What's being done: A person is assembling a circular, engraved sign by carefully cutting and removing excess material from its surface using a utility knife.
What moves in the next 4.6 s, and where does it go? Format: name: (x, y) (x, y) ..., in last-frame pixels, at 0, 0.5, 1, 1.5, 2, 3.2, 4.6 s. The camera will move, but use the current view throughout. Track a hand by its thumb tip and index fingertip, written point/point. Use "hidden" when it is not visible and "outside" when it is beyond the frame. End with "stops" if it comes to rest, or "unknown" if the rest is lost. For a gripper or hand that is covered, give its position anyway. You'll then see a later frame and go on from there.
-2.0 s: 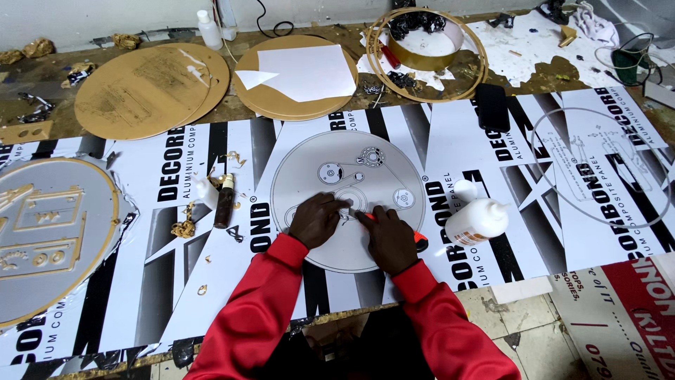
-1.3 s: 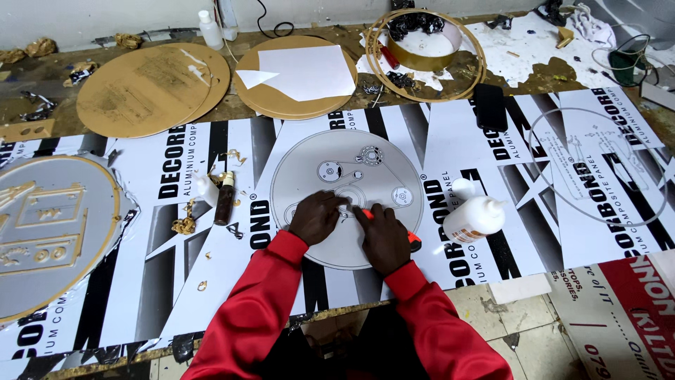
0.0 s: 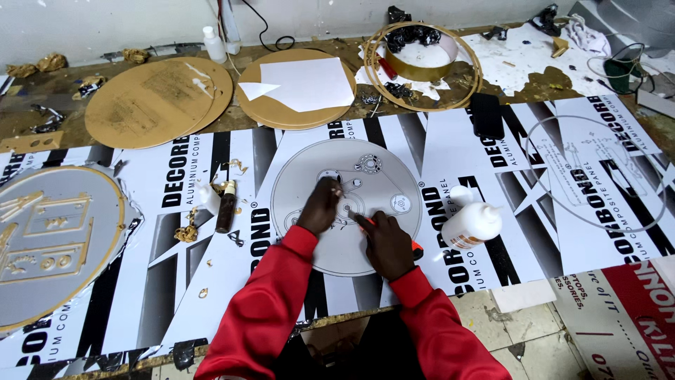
orange utility knife: (384, 231) (384, 230) (383, 230) (384, 229) (381, 228) (381, 221) (367, 203)
left hand: (338, 190)/(340, 188) (329, 199)/(339, 196) (337, 210)/(348, 209) (335, 211)/(348, 211) (336, 208)/(349, 208) (303, 176)/(308, 174) (324, 190)/(334, 187)
right hand: (370, 240)/(358, 219) (369, 238)/(357, 220) (368, 237)/(356, 217) (371, 237)/(356, 219) (369, 235)/(356, 215) (364, 223)/(351, 209) (355, 215)/(341, 191)

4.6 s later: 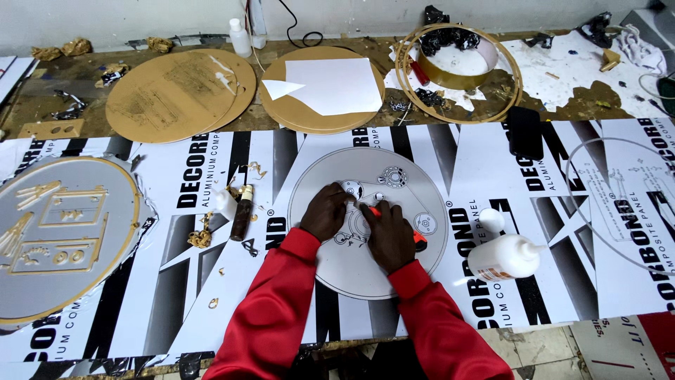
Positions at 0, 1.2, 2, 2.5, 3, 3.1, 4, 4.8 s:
left hand: (344, 205)/(355, 201) (346, 200)/(341, 183) (342, 190)/(342, 181) (357, 196)/(360, 193) (342, 173)/(342, 174) (336, 173)/(335, 171) (339, 174)/(341, 176) (339, 193)/(343, 192)
right hand: (376, 234)/(363, 207) (383, 219)/(376, 196) (382, 218)/(377, 197) (384, 218)/(377, 197) (385, 215)/(378, 196) (385, 216)/(378, 198) (382, 217)/(374, 196) (376, 228)/(366, 209)

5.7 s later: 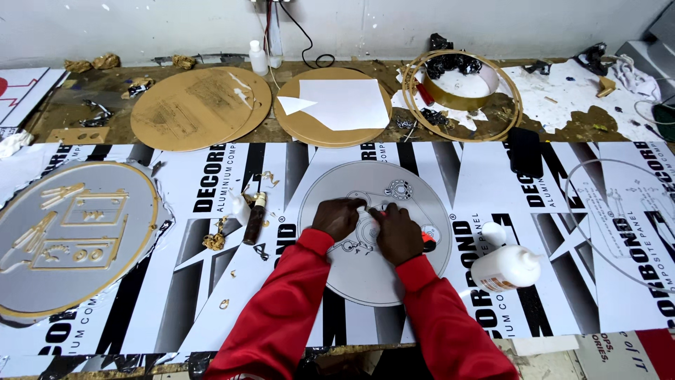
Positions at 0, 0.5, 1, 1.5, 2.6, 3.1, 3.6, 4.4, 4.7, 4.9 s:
orange utility knife: (400, 224) (400, 225) (390, 228) stops
left hand: (356, 210)/(365, 203) (354, 207)/(363, 197) (356, 203)/(356, 202) (345, 196)/(345, 199) (350, 206)/(351, 205) stops
right hand: (384, 231)/(372, 213) (386, 232)/(375, 209) (377, 234)/(361, 213) (375, 238)/(359, 216) (370, 234)/(359, 215) (373, 234)/(364, 207) (374, 233)/(360, 217) stops

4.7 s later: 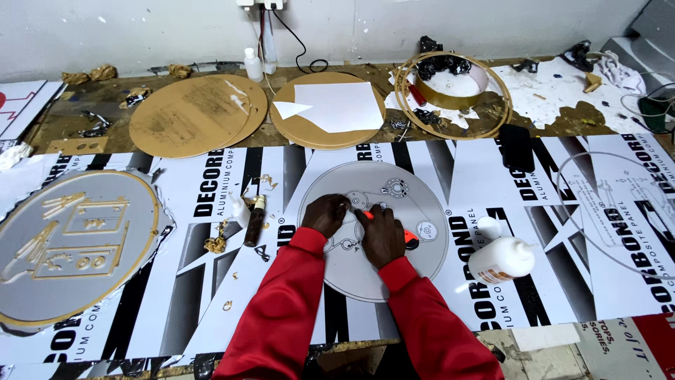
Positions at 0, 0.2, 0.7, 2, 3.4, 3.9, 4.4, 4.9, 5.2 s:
orange utility knife: (384, 225) (385, 225) (385, 225) (398, 223) (398, 222) (398, 223) (392, 223) stops
left hand: (346, 204)/(349, 204) (344, 204)/(348, 203) (345, 204)/(350, 203) (344, 194)/(339, 194) (350, 205)/(350, 203) (348, 206)/(349, 204) (346, 204)/(347, 201) stops
right hand: (368, 233)/(357, 213) (370, 234)/(358, 217) (370, 233)/(358, 214) (382, 225)/(373, 206) (381, 222)/(374, 207) (381, 221)/(374, 207) (377, 232)/(366, 213) (384, 229)/(360, 211) (380, 234)/(358, 210)

